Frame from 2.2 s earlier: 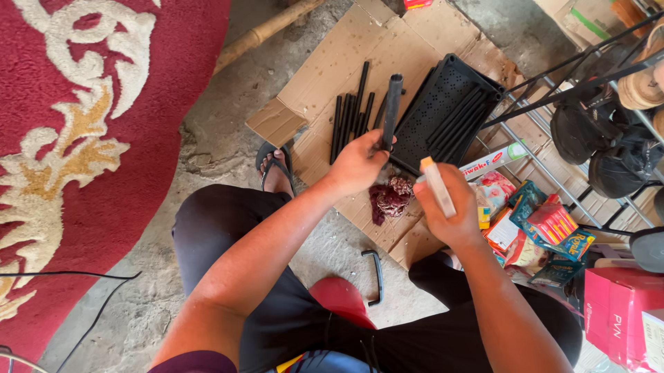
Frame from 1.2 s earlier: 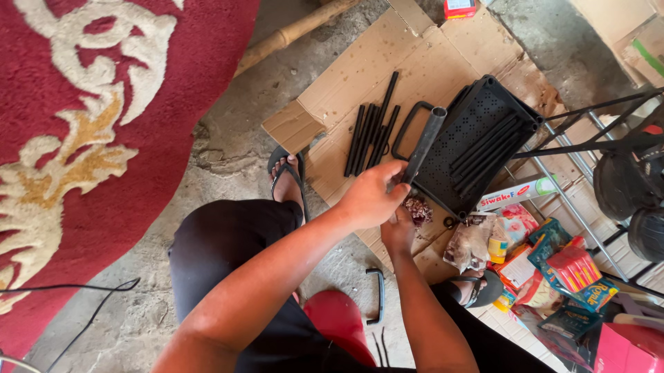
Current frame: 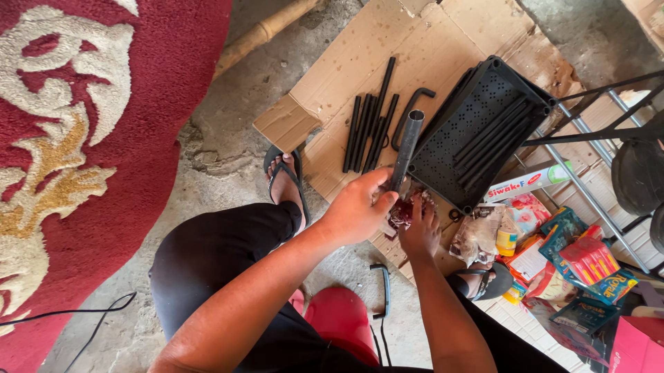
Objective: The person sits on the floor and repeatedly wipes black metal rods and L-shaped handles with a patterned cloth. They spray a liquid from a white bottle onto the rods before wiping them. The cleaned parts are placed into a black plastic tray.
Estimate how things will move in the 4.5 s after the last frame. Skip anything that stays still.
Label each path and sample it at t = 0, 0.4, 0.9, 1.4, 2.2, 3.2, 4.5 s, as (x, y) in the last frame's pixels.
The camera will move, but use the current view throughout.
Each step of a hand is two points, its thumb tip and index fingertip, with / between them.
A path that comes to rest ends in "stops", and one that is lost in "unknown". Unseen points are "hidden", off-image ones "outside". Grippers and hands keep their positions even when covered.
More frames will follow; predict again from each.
black metal rod: (405, 153) (414, 157) (447, 167) (446, 148) (473, 152) (520, 242) (479, 219)
maroon patterned cloth: (410, 210) (403, 231) (421, 282) (472, 273) (456, 227) (493, 235) (467, 239)
left hand: (397, 194)/(401, 173) (404, 204)/(411, 175) (424, 217)/(423, 186) (419, 210)/(422, 187) (440, 220)/(458, 202) (461, 299)/(449, 277) (432, 238)/(429, 202)
right hand: (403, 226)/(420, 192) (411, 232)/(415, 227) (454, 286)/(457, 266) (537, 273)/(532, 255) (517, 230)/(472, 199) (550, 229)/(535, 221) (461, 236)/(463, 214)

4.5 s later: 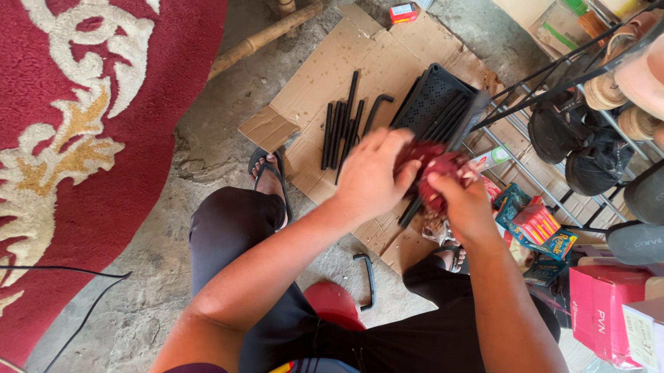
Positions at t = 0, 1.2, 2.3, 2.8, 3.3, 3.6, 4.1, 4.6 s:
black metal rod: (444, 161) (479, 197) (477, 152) (416, 159) (416, 172) (445, 204) (484, 199) (486, 204)
maroon patterned cloth: (438, 174) (508, 170) (442, 171) (419, 192) (438, 177) (425, 199) (466, 184) (490, 184)
left hand: (413, 165)/(407, 142) (440, 232)/(434, 235) (438, 204)/(424, 217) (420, 158)/(421, 157) (407, 166)/(404, 164) (416, 209)/(401, 207) (438, 206)/(431, 221) (434, 208)/(415, 226)
right hand: (433, 175)/(432, 161) (545, 151)/(541, 145) (468, 153)/(467, 148) (419, 192)/(418, 186) (427, 197)/(458, 161) (437, 189)/(443, 181) (451, 194)/(455, 198) (521, 180)/(517, 194)

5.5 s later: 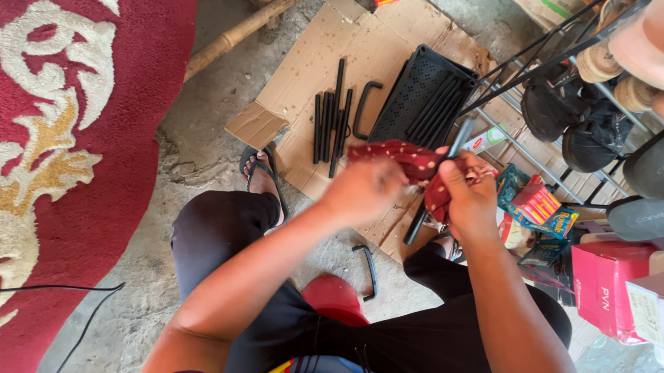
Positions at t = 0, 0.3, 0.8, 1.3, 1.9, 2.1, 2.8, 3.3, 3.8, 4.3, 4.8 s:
black metal rod: (438, 182) (412, 204) (372, 144) (348, 122) (366, 34) (385, 24) (373, 48) (390, 51) (402, 68) (407, 69) (416, 80)
clear spray bottle with white and orange nozzle: (342, 184) (342, 184) (342, 184) (342, 184) (323, 170) (321, 171) (338, 167) (384, 163) (410, 203) (403, 195) (426, 195)
maroon patterned cloth: (425, 171) (415, 200) (401, 200) (398, 190) (378, 187) stops
left hand: (406, 177)/(398, 183) (416, 173)/(418, 165) (356, 111)/(362, 110) (307, 92)/(314, 95) (323, 115)/(319, 106) (330, 118)/(328, 104) (357, 133)/(360, 120) (376, 131)/(376, 120) (381, 139)/(381, 124) (383, 141)/(382, 125) (386, 148)/(385, 130)
right hand: (447, 164)/(440, 157) (404, 193)/(402, 185) (386, 201)/(391, 194) (387, 195)/(397, 176) (355, 208)/(355, 180) (355, 208)/(353, 188) (363, 192)/(365, 183) (434, 158)/(439, 151) (442, 167)/(435, 146) (402, 196)/(398, 180) (435, 190)/(438, 171)

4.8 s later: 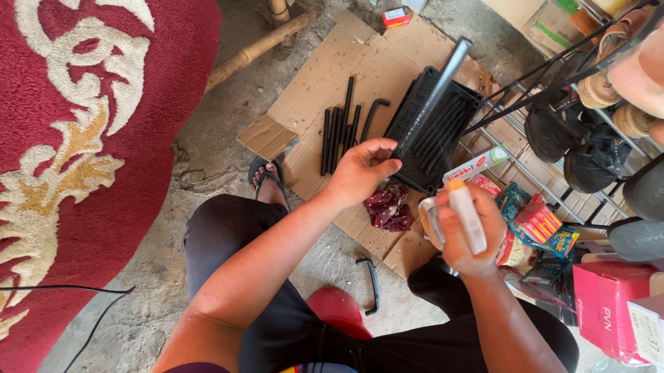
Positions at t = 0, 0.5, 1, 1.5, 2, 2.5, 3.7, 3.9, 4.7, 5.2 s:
black metal rod: (428, 104) (438, 124) (413, 94) (409, 112) (383, 105) (370, 147) (380, 155) (381, 157) (431, 154) (452, 138)
clear spray bottle with white and orange nozzle: (452, 220) (463, 217) (437, 224) (448, 216) (390, 206) (372, 201) (371, 193) stops
maroon patterned cloth: (388, 207) (388, 207) (388, 207) (388, 207) (388, 207) (388, 207) (390, 194) (390, 196) (426, 213) (427, 228)
left hand: (398, 166)/(397, 150) (386, 162)/(396, 159) (388, 146)/(398, 149) (395, 155)/(401, 154) (374, 154)/(373, 151) (356, 179)/(350, 179) (365, 186)/(359, 184) (366, 188)/(360, 186) (405, 184)/(402, 183) (410, 175)/(413, 176)
right hand: (446, 210)/(450, 191) (466, 205)/(471, 187) (419, 220)/(416, 208) (443, 202)/(447, 183) (387, 200)/(396, 191) (364, 197)/(371, 193) (388, 212)/(395, 189) (388, 212)/(395, 190) (441, 204)/(443, 203) (459, 222)/(459, 215)

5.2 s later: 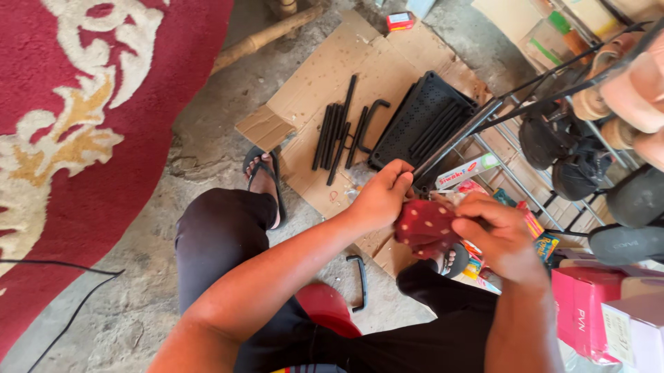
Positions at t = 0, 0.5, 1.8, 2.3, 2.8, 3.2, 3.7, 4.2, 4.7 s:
black metal rod: (454, 141) (478, 126) (503, 195) (500, 191) (382, 150) (439, 123) (478, 119) (419, 112) (441, 133)
maroon patterned cloth: (427, 227) (431, 182) (491, 188) (528, 189) (401, 240) (423, 219) (424, 202) (421, 215) (441, 177)
left hand: (410, 175)/(413, 176) (428, 176)/(437, 173) (444, 221)/(443, 213) (432, 200)/(429, 195) (374, 114)/(376, 106) (418, 167)/(411, 156) (425, 191)/(422, 189) (417, 173)/(417, 179) (416, 191)/(425, 173)
right hand: (457, 223)/(458, 216) (459, 172)/(446, 170) (554, 164)/(536, 163) (588, 169)/(578, 166) (395, 221)/(397, 225) (413, 191)/(417, 192) (433, 175)/(427, 175) (415, 189)/(414, 192) (464, 182)/(448, 156)

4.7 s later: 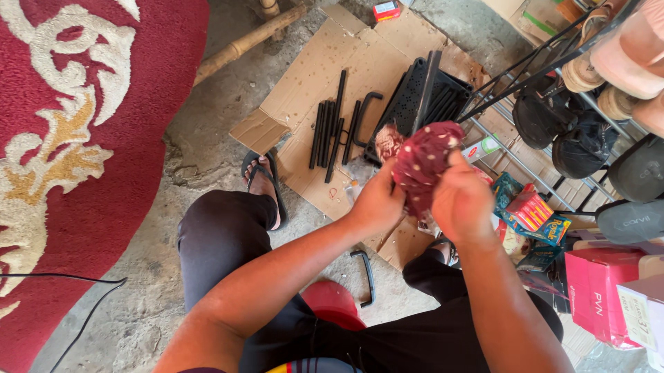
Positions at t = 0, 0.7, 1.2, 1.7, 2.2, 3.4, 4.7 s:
black metal rod: (422, 119) (436, 135) (448, 181) (456, 177) (386, 195) (393, 158) (361, 145)
maroon patterned cloth: (421, 164) (411, 164) (452, 153) (554, 138) (392, 178) (398, 181) (414, 205)
left hand: (402, 180)/(410, 161) (409, 197)/(401, 192) (429, 224)/(415, 220) (408, 206)/(399, 196) (395, 153)/(392, 160) (402, 144)/(404, 147) (335, 92)/(339, 94)
right hand: (445, 166)/(428, 142) (418, 155)/(413, 146) (488, 132)/(478, 128) (589, 126)/(572, 114) (385, 188)/(391, 161) (392, 181)/(402, 169) (406, 197)/(411, 171)

